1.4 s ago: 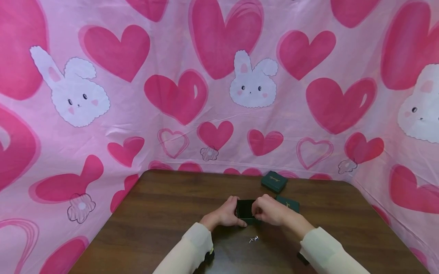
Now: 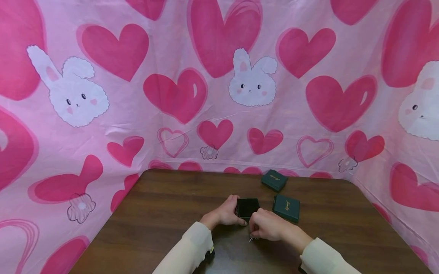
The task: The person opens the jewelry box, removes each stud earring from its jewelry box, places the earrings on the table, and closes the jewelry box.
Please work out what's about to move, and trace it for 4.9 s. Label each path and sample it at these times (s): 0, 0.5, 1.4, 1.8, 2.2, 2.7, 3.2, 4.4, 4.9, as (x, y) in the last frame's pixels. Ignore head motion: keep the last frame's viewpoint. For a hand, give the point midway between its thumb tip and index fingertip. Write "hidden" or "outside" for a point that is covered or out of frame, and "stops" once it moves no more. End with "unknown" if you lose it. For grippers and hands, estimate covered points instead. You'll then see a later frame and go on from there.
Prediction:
dark green jewelry box lid: (287, 208) (287, 208) (287, 208) (285, 208) (284, 208) (284, 207) (284, 206) (281, 206) (275, 204)
right hand: (251, 239) (250, 235) (262, 220) (269, 214) (275, 212) (281, 212) (281, 209) (280, 207) (273, 206)

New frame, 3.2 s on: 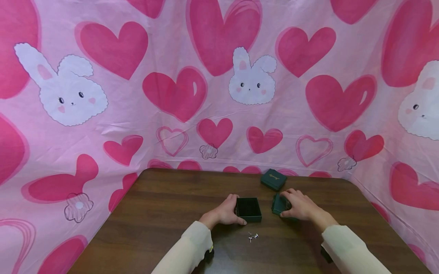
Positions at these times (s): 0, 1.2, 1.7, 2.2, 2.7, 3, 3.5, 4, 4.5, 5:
dark green jewelry box lid: (284, 205) (281, 205) (275, 203) (272, 203) (268, 205) (266, 205) (262, 203) (257, 204) (254, 203) (250, 205)
right hand: (281, 208) (280, 207) (272, 205) (268, 204) (266, 206) (264, 206) (259, 206) (256, 206) (251, 206) (247, 207)

